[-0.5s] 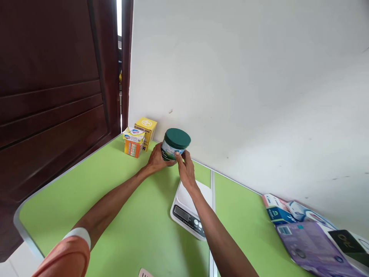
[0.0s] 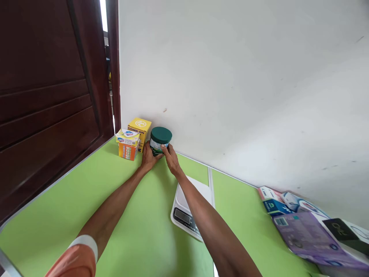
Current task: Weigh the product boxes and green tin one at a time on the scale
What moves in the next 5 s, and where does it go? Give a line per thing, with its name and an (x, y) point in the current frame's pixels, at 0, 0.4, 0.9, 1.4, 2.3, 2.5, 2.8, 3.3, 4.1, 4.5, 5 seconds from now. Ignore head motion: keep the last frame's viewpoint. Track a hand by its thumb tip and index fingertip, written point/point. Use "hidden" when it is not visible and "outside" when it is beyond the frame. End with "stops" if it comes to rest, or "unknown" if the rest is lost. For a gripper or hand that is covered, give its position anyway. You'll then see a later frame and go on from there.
long pale green and white box: outside outside outside outside (212, 198) (198, 191) (198, 191) (198, 192) (200, 193) (200, 193) (198, 188)
left hand: (164, 154)/(152, 141) (155, 151)/(150, 142) (250, 233)/(243, 215) outside/(330, 263) (204, 206)/(203, 189) (186, 195)/(187, 180) (187, 185)/(177, 167) (178, 180)/(172, 170) (184, 186)/(173, 171) (184, 186)/(173, 171) (180, 178)/(175, 168)
right hand: (163, 145)/(161, 143) (154, 147)/(160, 143) (264, 249)/(251, 235) outside (255, 220)/(243, 207) (229, 208)/(221, 198) (231, 213)/(221, 199) (235, 216)/(218, 199) (236, 216)/(222, 199) (235, 217)/(223, 199) (231, 211)/(219, 193)

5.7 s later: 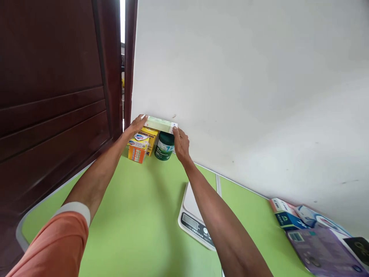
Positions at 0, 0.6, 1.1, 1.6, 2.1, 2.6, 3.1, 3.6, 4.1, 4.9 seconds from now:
long black and white box: (359, 251) (359, 251) (359, 251) outside (368, 251) (206, 189) (201, 193) (202, 193) (203, 194) (206, 196)
left hand: (148, 115)/(145, 116) (170, 128)/(164, 114) outside/(306, 236) outside/(368, 231) outside/(360, 248) (208, 199)/(198, 183) (193, 189)/(184, 171) (184, 180)/(180, 173) (185, 180)/(181, 174) (186, 180)/(183, 176)
right hand: (175, 125)/(168, 131) (189, 147)/(187, 146) outside outside outside (250, 212)/(233, 195) (242, 220)/(230, 203) (244, 221)/(228, 205) (246, 222)/(227, 206) (246, 222)/(225, 209)

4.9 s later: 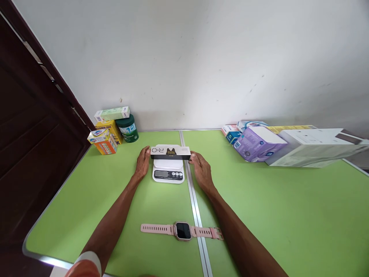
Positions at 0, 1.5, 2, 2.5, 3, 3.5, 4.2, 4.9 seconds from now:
long black and white box: (171, 152) (173, 154) (154, 146) (102, 131) (105, 131) (100, 128) stops
purple soft pack: (259, 145) (259, 145) (259, 145) (259, 145) (259, 145) (259, 145) (264, 143) (216, 148)
left hand: (149, 148)/(151, 147) (160, 158)/(153, 145) (139, 149)/(135, 140) (88, 133)/(85, 128) (88, 131)/(85, 128) (166, 161)/(168, 155) (282, 152)/(259, 121) (229, 161)/(202, 128)
right hand: (193, 154)/(186, 154) (189, 157)/(190, 149) (166, 147)/(170, 141) (102, 129)/(105, 129) (106, 131)/(113, 129) (164, 157)/(164, 148) (294, 155)/(288, 153) (203, 162)/(215, 154)

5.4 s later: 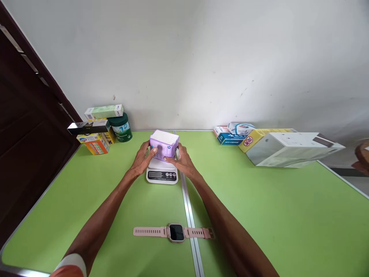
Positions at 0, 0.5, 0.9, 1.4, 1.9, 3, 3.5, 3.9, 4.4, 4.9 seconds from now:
purple soft pack: (164, 145) (164, 146) (164, 146) (164, 146) (164, 146) (165, 147) (111, 156) (96, 156) (91, 153) (91, 153)
left hand: (156, 147)/(155, 142) (140, 149)/(142, 143) (140, 148)/(142, 144) (142, 148)/(143, 145) (143, 149)/(145, 146) (164, 155)/(159, 140) (110, 164)/(102, 156) (94, 161)/(88, 157) (112, 163)/(101, 151) (264, 165)/(253, 144)
right hand: (162, 159)/(169, 143) (183, 152)/(180, 147) (184, 152)/(178, 149) (185, 152)/(178, 150) (183, 153)/(177, 152) (164, 155)/(172, 145) (110, 166)/(113, 152) (97, 163)/(97, 150) (138, 161)/(137, 152) (289, 161)/(294, 158)

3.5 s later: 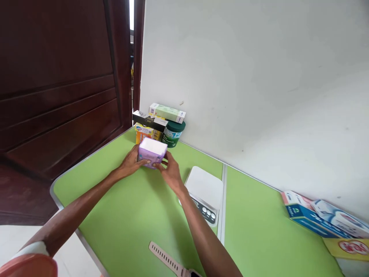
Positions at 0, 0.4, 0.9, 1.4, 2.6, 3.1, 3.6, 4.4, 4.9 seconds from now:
purple soft pack: (152, 152) (137, 143) stops
white box with brown picture: (355, 268) (355, 268) (355, 268) (355, 268) (345, 256) (223, 175) (218, 174) stops
left hand: (152, 160)/(146, 148) (138, 148)/(132, 141) (158, 163)/(153, 145) outside (324, 248)/(293, 202) (214, 171)/(205, 146) (179, 165)/(181, 155) (182, 168)/(186, 159) (184, 169)/(186, 160)
right hand: (151, 162)/(157, 150) (138, 151)/(142, 140) (186, 176)/(186, 166) outside outside (250, 188)/(240, 179) (251, 205)/(236, 186) (253, 205)/(232, 188) (251, 205)/(231, 188)

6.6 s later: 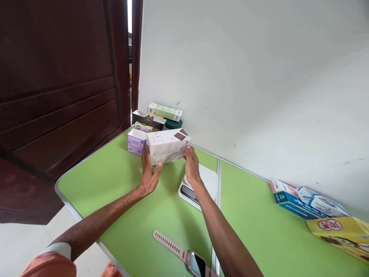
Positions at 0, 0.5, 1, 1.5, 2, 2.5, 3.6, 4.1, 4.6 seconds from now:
long yellow snack box: (343, 235) (343, 235) (343, 235) (343, 235) (351, 232) (329, 248) (211, 170) stops
left hand: (160, 162)/(151, 144) (163, 171)/(150, 151) unknown
right hand: (188, 146)/(179, 146) (179, 138)/(173, 141) (181, 140)/(175, 148) (307, 203)/(288, 197) outside outside unknown

